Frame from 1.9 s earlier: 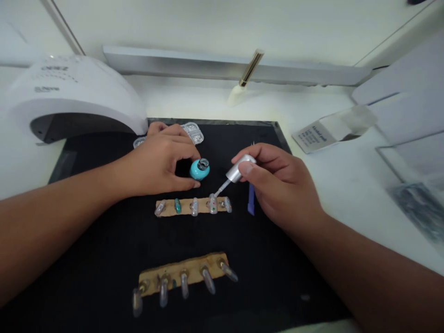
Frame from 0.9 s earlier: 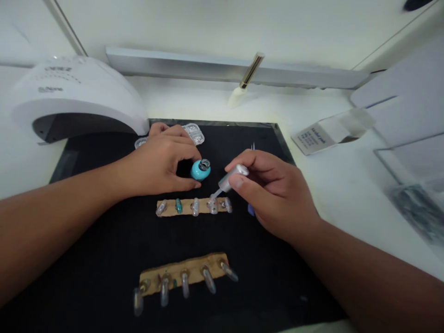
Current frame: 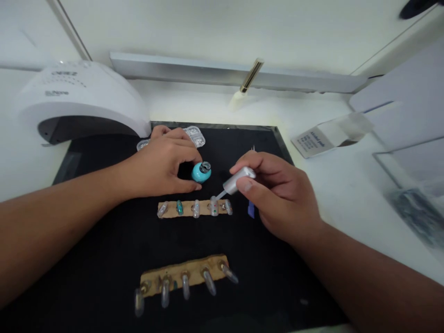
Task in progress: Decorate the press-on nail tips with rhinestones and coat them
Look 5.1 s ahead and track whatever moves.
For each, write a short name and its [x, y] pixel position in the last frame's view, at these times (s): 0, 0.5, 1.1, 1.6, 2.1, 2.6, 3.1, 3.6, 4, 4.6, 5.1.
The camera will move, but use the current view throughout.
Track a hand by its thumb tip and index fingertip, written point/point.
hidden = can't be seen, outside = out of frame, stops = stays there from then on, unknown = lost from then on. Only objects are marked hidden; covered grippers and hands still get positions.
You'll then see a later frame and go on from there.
silver polish cap with brush: [237, 180] [238, 176] [253, 176] [228, 186] [225, 188] [223, 186] [222, 187] [222, 191] [225, 189] [223, 191] [219, 190]
right hand: [233, 174]/[231, 175] [234, 171]/[233, 170] [252, 165]/[246, 164] [223, 178]/[221, 179] [223, 186]/[219, 182] [221, 183]/[218, 181] [222, 184]/[218, 181] [220, 188]/[217, 185] [222, 185]/[220, 184] [220, 188]/[219, 186] [214, 190]/[212, 186]

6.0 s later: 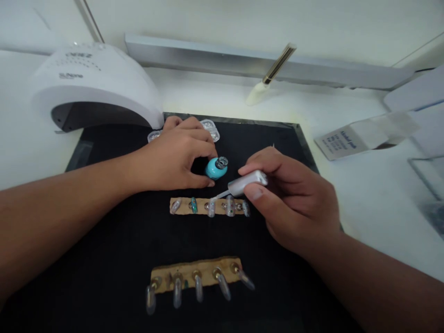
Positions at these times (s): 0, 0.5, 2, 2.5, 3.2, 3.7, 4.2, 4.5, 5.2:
right hand: [242, 182]/[241, 180] [240, 180]/[239, 177] [238, 182]/[235, 182] [245, 174]/[242, 175] [243, 171]/[241, 173] [237, 176]/[235, 176] [244, 178]/[241, 176] [237, 177]/[235, 177] [237, 183]/[234, 182]

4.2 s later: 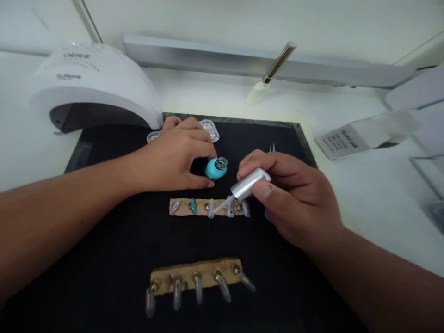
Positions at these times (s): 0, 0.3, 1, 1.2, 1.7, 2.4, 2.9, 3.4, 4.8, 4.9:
turquoise gel polish bottle: [216, 168] [216, 168] [216, 168] [216, 168] [216, 168] [216, 169] [215, 169] [217, 168] [166, 163] [170, 165]
silver polish cap with brush: [248, 185] [242, 182] [240, 187] [243, 180] [241, 189] [244, 184] [260, 182] [304, 173] [227, 103] [216, 111]
left hand: [212, 182]/[210, 166] [213, 180]/[210, 166] [212, 180]/[211, 166] [212, 180]/[210, 166] [211, 181]/[211, 166] [211, 181]/[211, 165] [212, 182]/[211, 165] [213, 182]/[213, 165] [172, 175]/[164, 170] [173, 176]/[166, 170]
right hand: [244, 178]/[241, 177] [236, 177]/[235, 178] [236, 183]/[234, 182] [239, 174]/[237, 174] [237, 185]/[235, 183] [239, 179]/[237, 179] [262, 175]/[251, 171] [319, 161]/[293, 154] [229, 70]/[222, 90] [215, 89]/[211, 103]

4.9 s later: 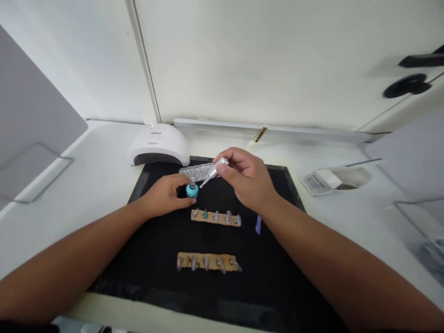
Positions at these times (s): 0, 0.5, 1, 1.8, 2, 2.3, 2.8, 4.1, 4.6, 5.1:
silver polish cap with brush: [217, 168] [212, 180] [216, 179] [236, 206] [236, 203] [238, 199] [238, 205] [239, 196] [238, 204] [239, 195]
right hand: [217, 162]/[215, 164] [210, 176]/[211, 178] [215, 174]/[216, 178] [232, 204]/[234, 205] [232, 202]/[234, 203] [234, 196]/[237, 198] [234, 202]/[234, 204] [236, 191]/[238, 196] [235, 198]/[234, 202] [236, 190]/[237, 194]

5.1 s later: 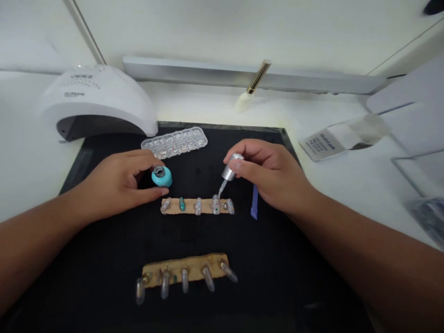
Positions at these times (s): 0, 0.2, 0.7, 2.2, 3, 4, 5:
silver polish cap with brush: [232, 168] [237, 164] [231, 168] [221, 170] [189, 170] [190, 163] [192, 156]
right hand: [226, 161]/[228, 167] [229, 157]/[232, 164] [223, 162]/[226, 170] [212, 159]/[215, 166] [181, 166]/[187, 172] [182, 157]/[190, 165] [183, 149]/[191, 158]

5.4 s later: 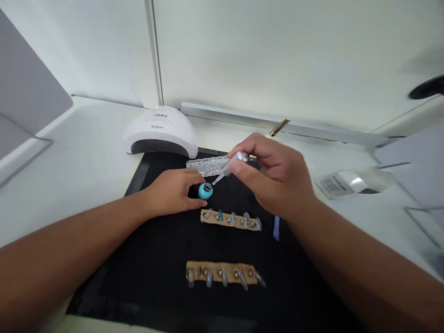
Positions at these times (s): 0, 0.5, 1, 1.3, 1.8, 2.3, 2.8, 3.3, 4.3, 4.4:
silver polish cap with brush: [234, 165] [221, 172] [216, 177] [225, 170] [250, 171] [236, 199] [236, 194] stops
right hand: [233, 159]/[233, 163] [217, 171]/[219, 173] [210, 179]/[213, 179] [220, 169]/[221, 171] [247, 165]/[245, 169] [233, 193]/[233, 198] [232, 188]/[233, 194] stops

